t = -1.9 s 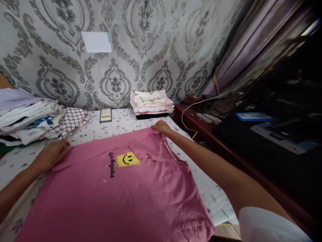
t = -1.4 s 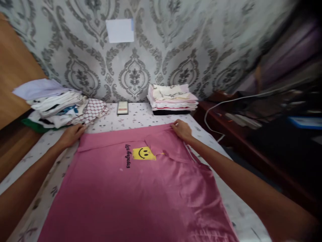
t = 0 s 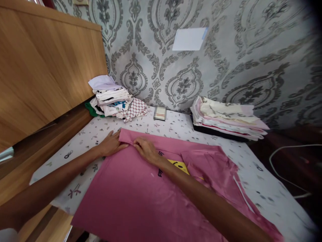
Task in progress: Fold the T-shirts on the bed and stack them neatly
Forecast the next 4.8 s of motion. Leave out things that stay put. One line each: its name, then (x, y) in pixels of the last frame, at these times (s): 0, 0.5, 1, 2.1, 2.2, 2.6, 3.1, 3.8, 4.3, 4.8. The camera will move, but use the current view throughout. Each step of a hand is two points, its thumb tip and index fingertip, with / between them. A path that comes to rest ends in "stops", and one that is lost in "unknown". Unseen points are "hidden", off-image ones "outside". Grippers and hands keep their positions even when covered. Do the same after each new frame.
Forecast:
pink T-shirt with yellow smiley print: (164, 185) (165, 190) (163, 185) (172, 189) (173, 188) (167, 184) (173, 185) (162, 185) (165, 190) (162, 189)
left hand: (128, 145)/(129, 137) (136, 140)/(134, 124) unknown
right hand: (135, 144)/(133, 146) (144, 149)/(139, 146) (230, 173)/(228, 168) (237, 189)/(252, 200) (239, 188)/(251, 199) (234, 148)/(231, 148) unknown

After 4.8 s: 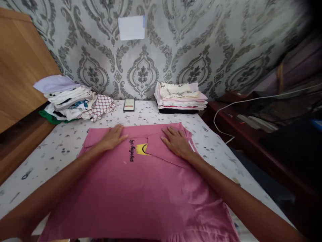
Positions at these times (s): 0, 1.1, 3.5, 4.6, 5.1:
pink T-shirt with yellow smiley print: (138, 171) (129, 169) (130, 160) (137, 164) (136, 163)
right hand: (161, 137)/(162, 129) outside (192, 162)/(187, 159) (208, 178)/(205, 171) (177, 146)/(180, 144)

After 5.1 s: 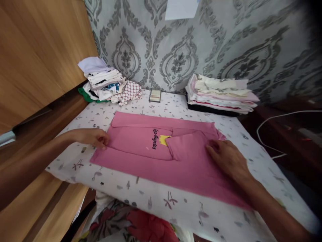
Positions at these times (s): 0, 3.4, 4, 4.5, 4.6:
left hand: (108, 150)/(103, 148) (116, 126)/(110, 125) (111, 143)/(107, 142) (118, 139)/(115, 131) (127, 141)/(126, 128)

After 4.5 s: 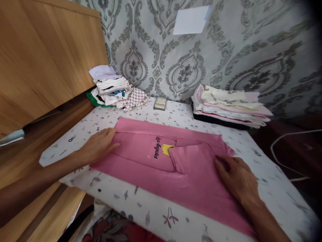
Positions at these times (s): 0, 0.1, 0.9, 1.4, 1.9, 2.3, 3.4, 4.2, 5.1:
left hand: (119, 145)/(116, 136) (128, 148)/(128, 133) (144, 150)/(152, 135) (200, 150)/(197, 146) (205, 143)/(201, 143) (201, 143)/(197, 141) (110, 147)/(112, 145) (128, 149)/(132, 138) (130, 147)/(136, 143)

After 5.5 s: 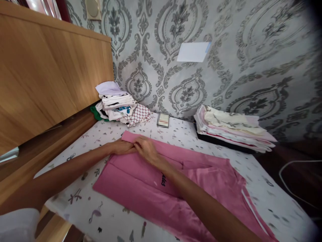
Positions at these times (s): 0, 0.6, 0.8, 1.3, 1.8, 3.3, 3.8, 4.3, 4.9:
left hand: (140, 149)/(138, 152) (123, 139)/(122, 130) (133, 142)/(135, 133) (131, 144)/(131, 149) (120, 151)/(124, 173) (108, 178)/(106, 174) (161, 169)/(160, 151) (165, 165)/(162, 147) (223, 195)/(218, 174)
right hand: (137, 143)/(133, 144) (137, 144)/(132, 144) (140, 142)/(136, 140) (117, 172)/(117, 174) (116, 174)/(117, 178) (155, 212)/(153, 217) unknown

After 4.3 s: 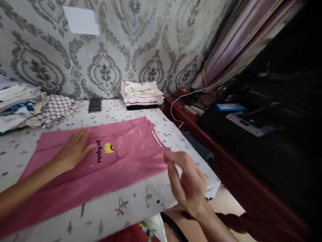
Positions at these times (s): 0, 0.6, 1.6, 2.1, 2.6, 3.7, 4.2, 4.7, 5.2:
left hand: (96, 144)/(92, 130) (141, 140)/(139, 129) (136, 128)/(135, 128) (135, 125)/(132, 123) (130, 132)/(128, 134) (138, 137)/(137, 129) (122, 124)/(124, 127) (134, 125)/(135, 127) (137, 129)/(135, 127)
right hand: (176, 175)/(168, 165) (173, 159)/(169, 154) (173, 162)/(171, 163) (175, 162)/(171, 161) (174, 164)/(176, 166) (149, 136)/(149, 133) (149, 135)/(145, 130) (151, 135)/(147, 129) (160, 151)/(163, 153)

